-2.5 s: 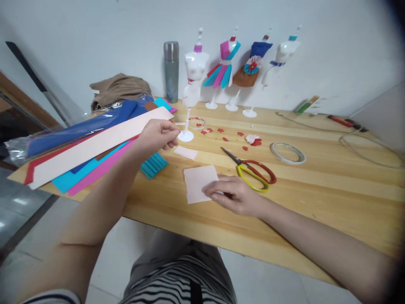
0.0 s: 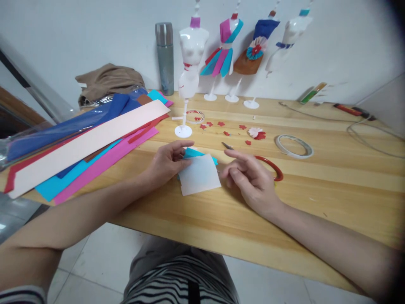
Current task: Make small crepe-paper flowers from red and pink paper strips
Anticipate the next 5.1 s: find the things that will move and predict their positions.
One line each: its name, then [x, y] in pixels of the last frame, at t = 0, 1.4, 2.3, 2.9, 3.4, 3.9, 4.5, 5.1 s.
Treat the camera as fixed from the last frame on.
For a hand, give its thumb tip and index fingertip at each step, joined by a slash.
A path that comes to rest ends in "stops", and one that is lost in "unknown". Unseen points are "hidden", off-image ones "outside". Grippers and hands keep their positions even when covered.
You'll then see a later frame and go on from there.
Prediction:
pale pink crepe-paper square: [199, 175] hidden [204, 178] [203, 164] [202, 166] [201, 165] [203, 159] [208, 153]
turquoise pleated crepe-paper piece: [197, 155] [213, 141] [212, 149] [199, 149] [193, 151] [189, 152] [188, 150] [192, 135]
right hand: [231, 170]/[221, 153] [221, 135]/[219, 132] [217, 147]/[215, 146] [214, 152]/[212, 148] [209, 157]/[211, 146] [209, 156]/[211, 138] [211, 151]/[214, 150] [218, 137]/[220, 142]

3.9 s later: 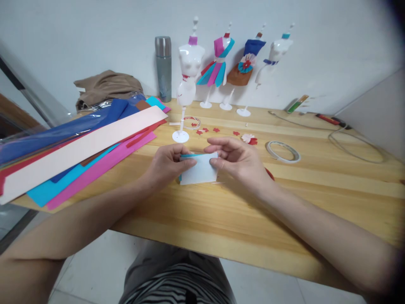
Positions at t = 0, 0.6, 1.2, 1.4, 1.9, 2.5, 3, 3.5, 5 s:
pale pink crepe-paper square: [199, 169] [201, 163] [205, 158] [210, 148] [221, 120] [221, 119] [225, 108] [226, 108] [222, 114]
turquoise pleated crepe-paper piece: [188, 156] [187, 154] [190, 143] [193, 131] [198, 127] hidden hidden [227, 103] [222, 103]
left hand: [198, 163]/[190, 162] [196, 159]/[192, 162] [201, 153]/[186, 158] [204, 138]/[196, 142] [218, 101]/[196, 117] [216, 110]/[214, 110] [220, 104]/[212, 110] [221, 102]/[210, 110] [212, 110]/[211, 111]
right hand: [207, 161]/[208, 143] [209, 155]/[211, 154] [215, 142]/[217, 147] [222, 133]/[222, 136] [236, 106]/[236, 109] [237, 108]/[236, 112] [237, 106]/[236, 109] [240, 102]/[240, 114] [234, 117]/[234, 113]

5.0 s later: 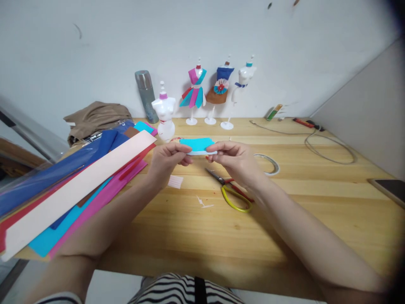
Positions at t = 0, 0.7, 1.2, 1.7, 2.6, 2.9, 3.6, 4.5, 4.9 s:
pale pink crepe-paper square: [199, 154] [198, 151] [199, 151] [199, 160] [206, 166] [204, 165] [197, 164] [198, 155] [199, 151]
turquoise pleated crepe-paper piece: [197, 144] [198, 141] [198, 142] [203, 153] [212, 178] [211, 178] [197, 173] [200, 147] [199, 138]
right hand: [208, 156]/[209, 152] [205, 156]/[209, 150] [208, 151]/[209, 152] [208, 152]/[210, 154] [217, 152]/[216, 151] [212, 152]/[217, 154] [208, 155]/[208, 155] [209, 150]/[215, 154] [210, 152]/[217, 153]

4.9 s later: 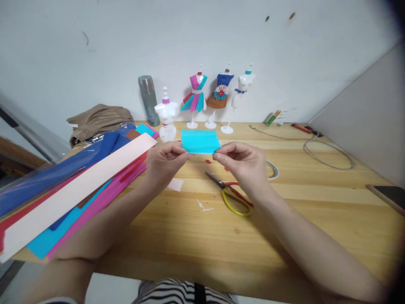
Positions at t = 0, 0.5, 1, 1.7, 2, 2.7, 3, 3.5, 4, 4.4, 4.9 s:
pale pink crepe-paper square: [200, 154] [199, 158] [200, 158] hidden hidden hidden [195, 163] [193, 172] [138, 174] [145, 195] [145, 195]
turquoise pleated crepe-paper piece: [201, 142] [200, 149] [201, 149] [200, 148] [201, 149] [200, 151] [199, 157] [191, 175] [142, 171] [148, 172] [148, 172]
left hand: [189, 156]/[185, 157] [190, 155]/[183, 156] [187, 157]/[184, 160] [186, 153]/[188, 153] [183, 152]/[192, 150] [183, 150]/[187, 156] [183, 154]/[185, 158] [178, 167]/[177, 173] [130, 161]/[133, 162] [143, 165]/[142, 168] [178, 186]/[182, 183]
right hand: [211, 155]/[218, 156] [211, 156]/[218, 157] [210, 157]/[219, 158] [213, 154]/[211, 151] [215, 153]/[210, 156] [215, 153]/[212, 156] [212, 156]/[211, 161] [205, 168]/[209, 172] [176, 193]/[177, 178] [180, 187]/[181, 188] [192, 180]/[195, 184]

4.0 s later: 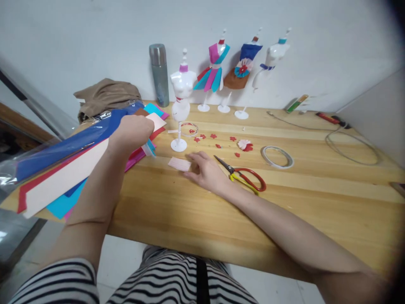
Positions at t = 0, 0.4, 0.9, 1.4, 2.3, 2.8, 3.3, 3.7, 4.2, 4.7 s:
pale pink crepe-paper square: [147, 150] [147, 158] stops
turquoise pleated crepe-paper piece: [151, 147] [159, 148] stops
small pale pink crepe-paper strip: [180, 165] [178, 165] [188, 162] [202, 159] [210, 158] [212, 155] [224, 160] [223, 159] [228, 160] [224, 164]
left hand: [138, 137]/[140, 140] [151, 143]/[150, 146] [186, 166]/[190, 164] [191, 152]/[183, 159] [203, 155]/[194, 162] [208, 149]/[204, 151] [206, 153]/[209, 154] [206, 152]/[211, 154] [204, 158]/[208, 161] [205, 156]/[205, 158]
right hand: [183, 173]/[185, 159] [187, 168]/[187, 169] [201, 161]/[204, 165] [203, 161]/[201, 153] [207, 158]/[207, 162] [213, 149]/[216, 157] [219, 153]/[217, 159] [219, 157]/[222, 162] [225, 152]/[223, 167] [219, 156]/[223, 169]

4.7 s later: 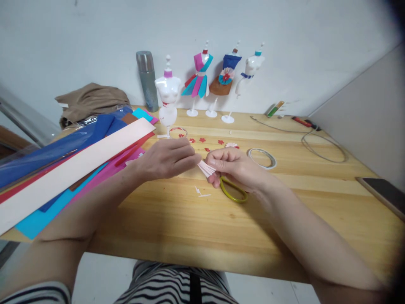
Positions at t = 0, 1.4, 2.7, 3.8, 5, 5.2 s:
small pale pink crepe-paper strip: [206, 169] [203, 150] [203, 149] [204, 152] [206, 144] [204, 144]
left hand: [192, 161]/[193, 162] [191, 151]/[187, 156] [195, 153]/[187, 159] [195, 151]/[195, 155] [196, 146]/[196, 145] [195, 144]/[193, 146]
right hand: [205, 161]/[210, 173] [204, 154]/[207, 153] [203, 153]/[208, 153] [205, 154]/[206, 155] [209, 148]/[213, 149] [210, 148]/[213, 150]

